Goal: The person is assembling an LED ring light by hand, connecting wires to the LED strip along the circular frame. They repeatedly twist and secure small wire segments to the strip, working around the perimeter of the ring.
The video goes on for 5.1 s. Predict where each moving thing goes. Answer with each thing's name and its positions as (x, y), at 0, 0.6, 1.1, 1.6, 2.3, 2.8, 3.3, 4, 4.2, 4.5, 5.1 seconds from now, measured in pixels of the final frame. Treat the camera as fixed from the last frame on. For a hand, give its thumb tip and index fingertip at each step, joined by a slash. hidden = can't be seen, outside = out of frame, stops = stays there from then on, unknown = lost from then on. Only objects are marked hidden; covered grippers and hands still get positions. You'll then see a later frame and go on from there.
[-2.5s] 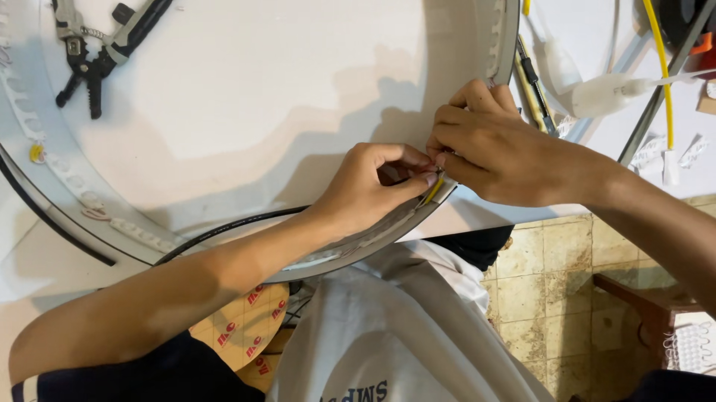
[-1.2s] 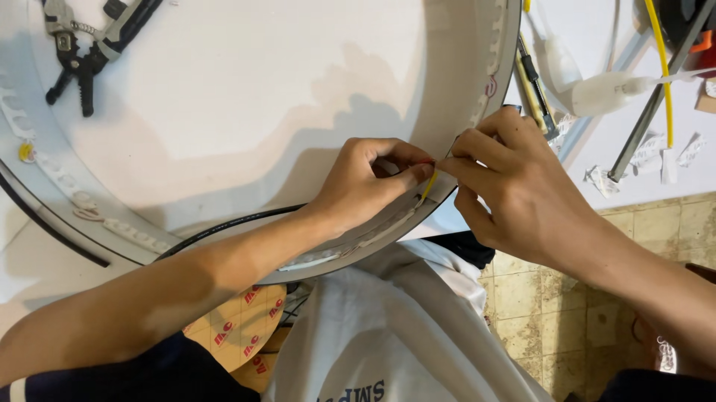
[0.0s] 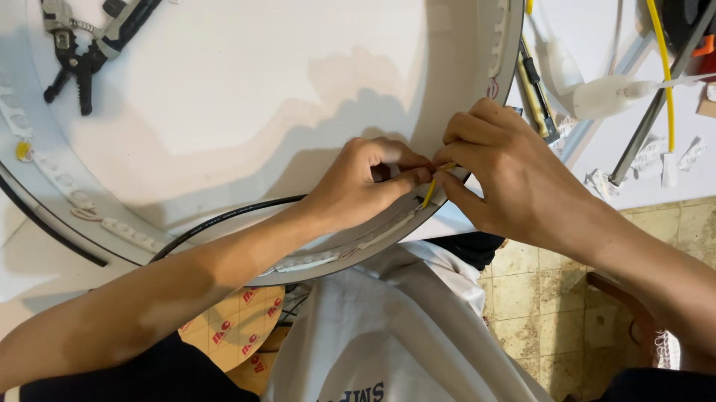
left hand: (426, 178)/(438, 174) (429, 182)/(443, 176) (423, 173)/(432, 177) (427, 169)/(435, 169) (423, 166)/(433, 164) (424, 164)/(431, 162) (426, 164)/(432, 164) (428, 160)/(434, 162) (425, 158)/(434, 158) (425, 159)/(434, 158) (426, 162)/(432, 166)
right hand: (433, 172)/(437, 168) (435, 174)/(451, 172) (419, 165)/(449, 162) (433, 168)/(445, 163) (432, 163)/(440, 160) (428, 166)/(440, 161) (439, 165)/(447, 164) (441, 154)/(447, 161) (435, 156)/(447, 157) (433, 159)/(450, 164) (426, 168)/(447, 164)

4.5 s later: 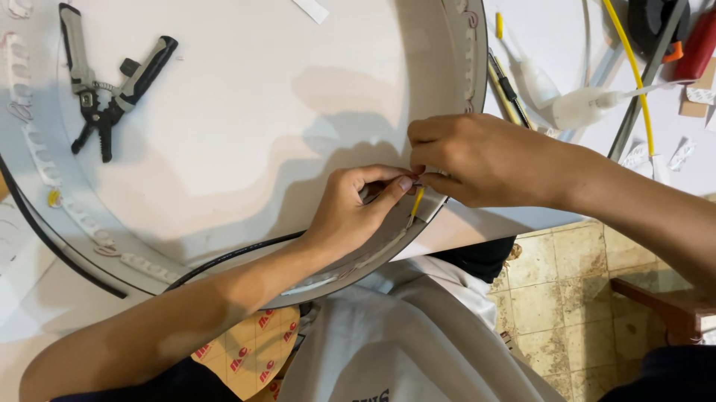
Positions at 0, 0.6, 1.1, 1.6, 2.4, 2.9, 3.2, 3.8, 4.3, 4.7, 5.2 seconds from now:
left hand: (410, 181)/(419, 179) (412, 184)/(419, 187) (408, 183)/(422, 184) (409, 182)/(422, 187) (408, 181)/(420, 184) (407, 178)/(410, 195) (410, 183)/(422, 180) (416, 194)/(424, 191) (415, 184)/(424, 181) stops
right hand: (418, 181)/(434, 183) (411, 189)/(431, 184) (424, 188)/(427, 190) (416, 182)/(426, 180) (416, 184)/(423, 178) (416, 187)/(415, 179) (419, 184)/(421, 176) (417, 191)/(423, 166) (425, 161)/(430, 146) (441, 186)/(430, 180) (432, 191)/(422, 173)

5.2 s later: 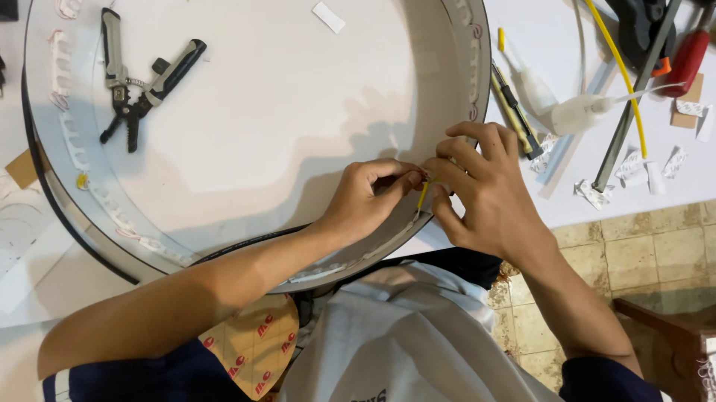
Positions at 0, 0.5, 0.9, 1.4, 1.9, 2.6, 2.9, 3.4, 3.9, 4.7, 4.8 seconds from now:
black power cable: (248, 241) (251, 239) (252, 240) (253, 239) (251, 222) (257, 217) (259, 216) (260, 218) (261, 221) (257, 216) (258, 214)
left hand: (417, 177)/(428, 179) (411, 175)/(425, 172) (420, 176)/(432, 174) (422, 177)/(430, 176) (419, 181)/(425, 181) (425, 191)/(426, 189) (425, 190)/(426, 188) (428, 192)/(428, 185) (428, 196)/(429, 186) (426, 186)/(421, 184) (425, 186)/(421, 173)
right hand: (436, 183)/(426, 167) (414, 188)/(422, 168) (422, 193)/(441, 167) (425, 193)/(435, 176) (450, 168)/(447, 160) (438, 179)/(457, 180) (432, 180)/(456, 175) (439, 188)/(445, 192) (435, 187)/(442, 195) (428, 179)/(448, 182) (430, 178)/(442, 178)

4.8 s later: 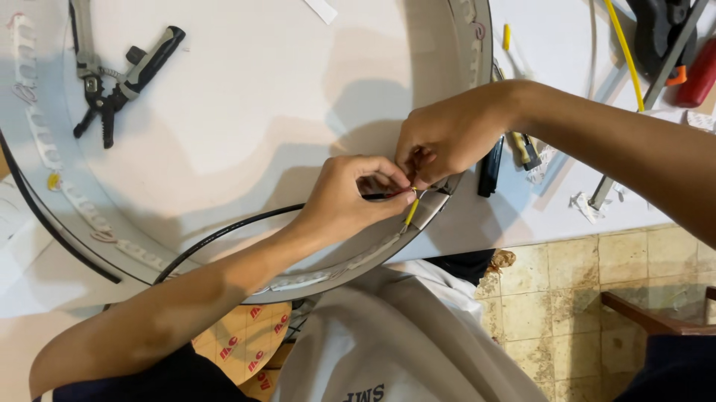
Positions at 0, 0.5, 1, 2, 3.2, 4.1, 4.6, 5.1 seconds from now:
right hand: (418, 190)/(431, 190) (421, 196)/(430, 193) (420, 194)/(425, 193) (410, 187)/(417, 186) (421, 190)/(425, 186) (424, 177)/(427, 179) (422, 186)/(421, 191) (421, 190)/(425, 185)

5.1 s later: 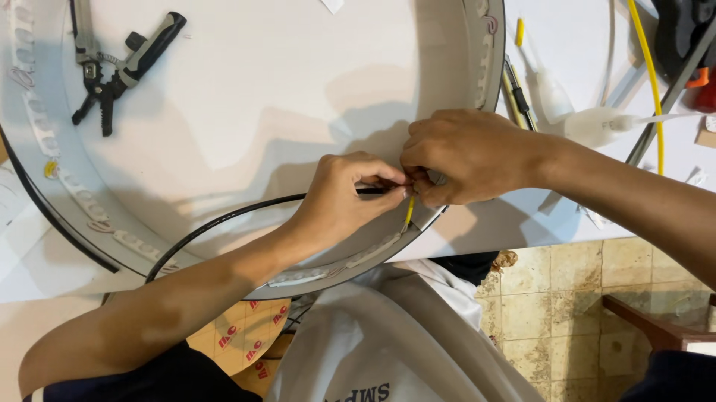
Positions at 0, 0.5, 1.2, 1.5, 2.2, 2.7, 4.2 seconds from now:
left hand: (405, 194)/(407, 181) (405, 193)/(406, 189) (411, 187)/(404, 191) (411, 188)/(405, 188) (405, 188)/(407, 197) (407, 188)/(411, 193) (402, 183)/(404, 178)

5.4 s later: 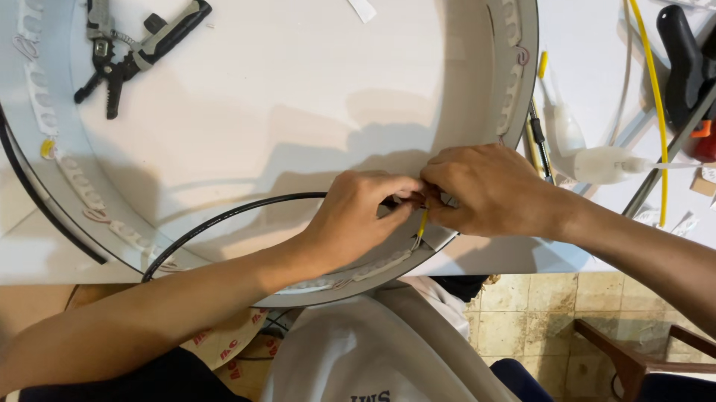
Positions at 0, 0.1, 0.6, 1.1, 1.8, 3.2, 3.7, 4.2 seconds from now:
left hand: (410, 203)/(424, 188) (414, 210)/(429, 190) (412, 214)/(416, 177) (413, 214)/(432, 176) (416, 210)/(435, 191) (414, 213)/(417, 203) (424, 213)/(422, 204) (423, 212)/(425, 205)

